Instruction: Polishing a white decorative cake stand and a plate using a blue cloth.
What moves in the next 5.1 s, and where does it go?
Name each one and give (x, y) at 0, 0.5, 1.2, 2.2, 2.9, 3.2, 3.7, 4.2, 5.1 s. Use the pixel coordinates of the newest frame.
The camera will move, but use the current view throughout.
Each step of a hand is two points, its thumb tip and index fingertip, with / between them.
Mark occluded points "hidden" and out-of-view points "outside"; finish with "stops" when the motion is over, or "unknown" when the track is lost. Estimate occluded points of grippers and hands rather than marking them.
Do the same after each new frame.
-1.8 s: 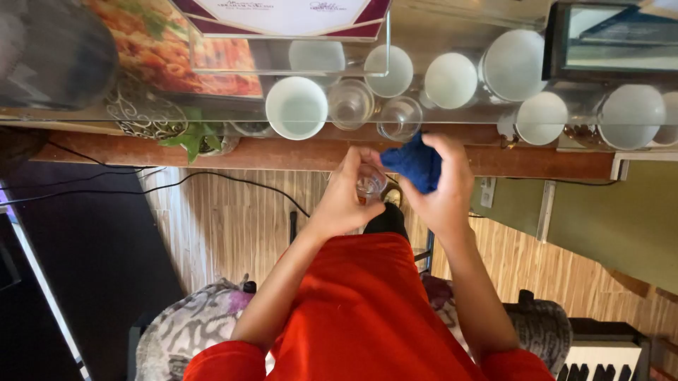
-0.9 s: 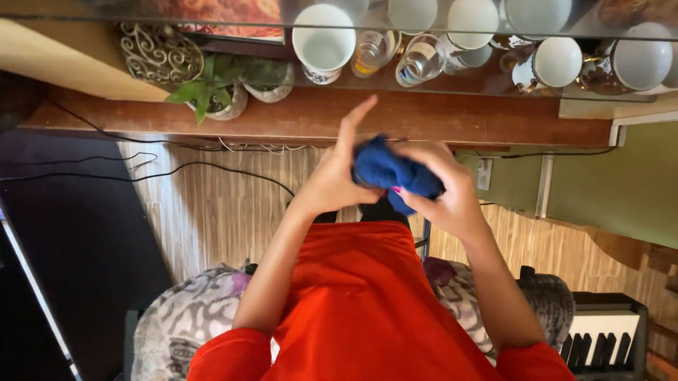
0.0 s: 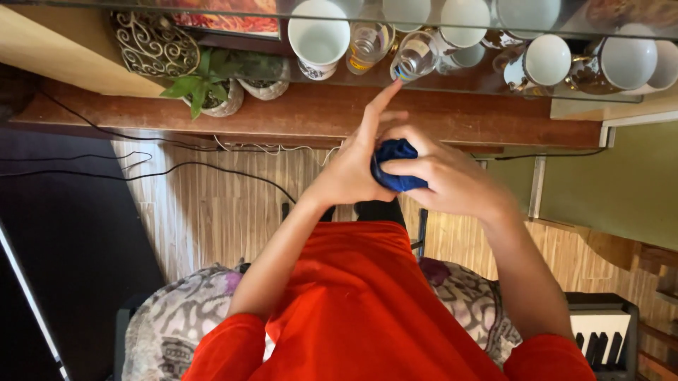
blue cloth: (399, 166) (436, 150) (444, 143) (444, 76) (491, 137) (521, 159) (487, 135) (387, 105) (405, 104)
clear drinking glass with colored stripes: (378, 166) (366, 147) (422, 112) (425, 46) stops
left hand: (398, 193)/(397, 82) (397, 157)/(371, 86) (436, 129)/(437, 63) (418, 92)/(416, 38) (471, 140)/(467, 110) (511, 159)/(502, 122) (481, 131)/(467, 113) (372, 134)/(352, 100) (349, 128)/(340, 104)
right hand: (398, 191)/(383, 174) (452, 155)/(440, 127) (434, 140)/(439, 116) (425, 72)/(437, 46) (495, 126)/(510, 115) (526, 147)/(544, 135) (488, 146)/(505, 115) (377, 119)/(397, 84) (398, 114)/(413, 93)

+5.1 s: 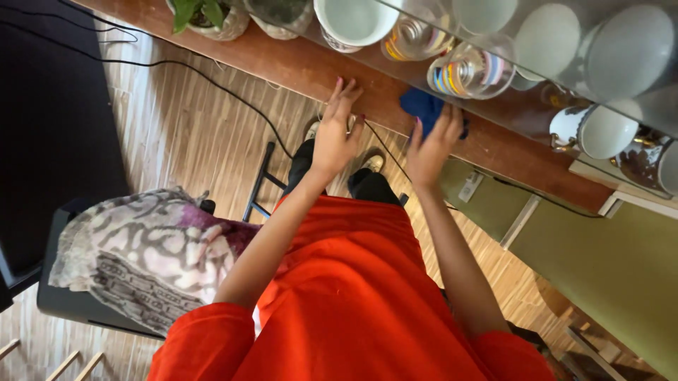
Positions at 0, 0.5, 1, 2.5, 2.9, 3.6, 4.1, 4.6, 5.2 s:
blue cloth: (430, 110) (326, 84) (419, 101) (405, 113) (512, 156) (520, 163) (513, 153) (588, 199) (538, 178)
left hand: (359, 117)/(358, 87) (303, 100)/(289, 72) (357, 100)/(358, 76) (378, 99)/(377, 78) (444, 134)/(461, 111) (483, 147)/(496, 131) (497, 156)/(504, 148) (541, 190)/(551, 183) (544, 174)/(550, 161)
right hand: (418, 118)/(443, 102) (316, 110)/(313, 74) (407, 105)/(429, 81) (394, 130)/(412, 100) (497, 154)/(529, 149) (508, 151)/(537, 140) (497, 163)/(522, 141) (578, 203)/(604, 198) (517, 191)/(541, 167)

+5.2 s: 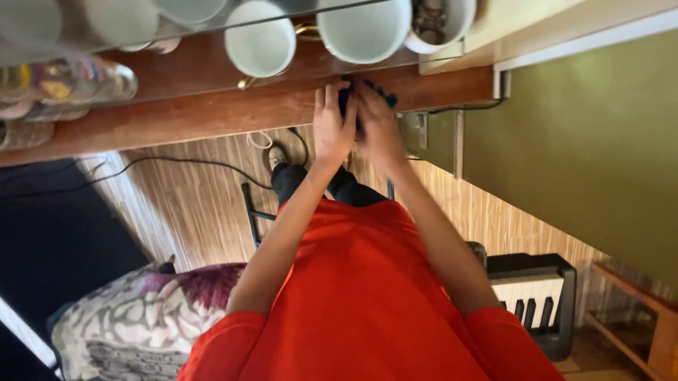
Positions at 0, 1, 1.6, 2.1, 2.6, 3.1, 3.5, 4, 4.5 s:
blue cloth: (362, 103) (247, 120) (148, 124) (34, 156) (42, 153) (146, 132) (39, 179) outside outside
left hand: (351, 98)/(345, 82) (214, 136)/(195, 123) (109, 168)/(87, 160) (34, 171)/(1, 161) (41, 173)/(10, 160) (118, 168)/(96, 158) (62, 185)/(65, 177) outside outside
right hand: (355, 126)/(354, 91) (253, 123)/(255, 102) (157, 141)/(125, 110) (64, 172)/(27, 149) (83, 163)/(34, 147) (148, 131)/(137, 109) (32, 191)/outside outside outside

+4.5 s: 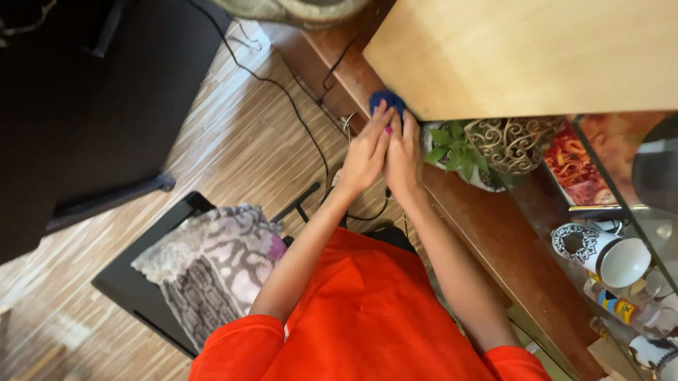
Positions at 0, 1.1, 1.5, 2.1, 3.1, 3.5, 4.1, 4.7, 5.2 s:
blue cloth: (388, 108) (385, 109) (395, 137) (455, 219) (544, 299) (531, 273) (554, 301) (539, 281) (560, 326)
left hand: (385, 132)/(389, 109) (384, 141)/(380, 113) (390, 153)/(391, 143) (451, 211)/(451, 207) (535, 314)/(567, 304) (512, 289)/(540, 273) (543, 321)/(571, 309) (532, 301)/(551, 283) (548, 335)/(577, 327)
right hand: (391, 137)/(399, 111) (377, 130)/(389, 102) (389, 158)/(398, 130) (452, 227)/(457, 201) (543, 312)/(575, 302) (515, 281)/(550, 268) (556, 322)/(580, 317) (527, 294)/(550, 277) (555, 340)/(585, 336)

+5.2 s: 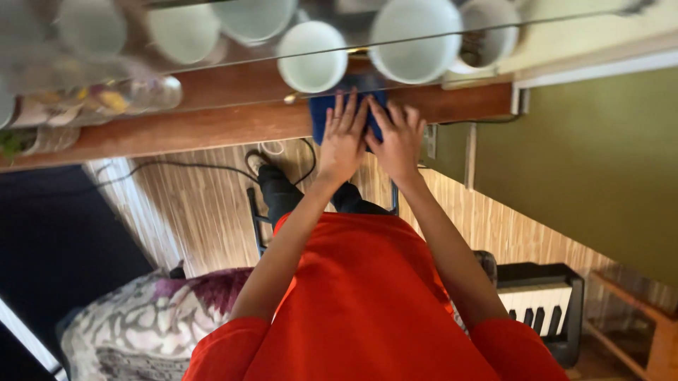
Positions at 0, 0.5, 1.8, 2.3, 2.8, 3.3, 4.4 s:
blue cloth: (350, 115) (466, 111) (328, 191) (330, 195) (391, 187) (373, 180) (391, 208)
left hand: (364, 133)/(365, 97) (453, 150)/(482, 112) (338, 241)/(299, 161) (326, 211)/(299, 161) (369, 200)/(351, 168) (350, 195)/(338, 165) (364, 216)/(361, 170)
right hand: (368, 131)/(370, 98) (481, 127)/(498, 98) (347, 180)/(356, 138) (359, 199)/(363, 153) (433, 172)/(418, 131) (403, 199)/(413, 142) (411, 233)/(427, 170)

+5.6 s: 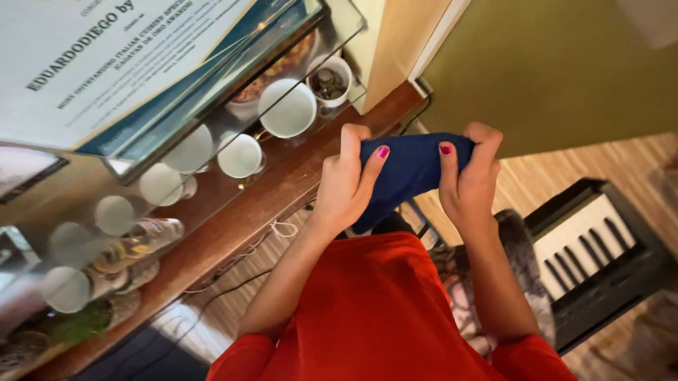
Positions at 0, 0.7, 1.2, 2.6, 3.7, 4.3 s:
blue cloth: (410, 170) (569, 190) (639, 258) outside outside outside
left hand: (381, 149)/(367, 135) (542, 165)/(534, 147) (603, 230)/(604, 223) outside outside outside
right hand: (447, 142)/(470, 131) (563, 213)/(635, 182) (640, 279)/(673, 284) (659, 312)/outside outside outside

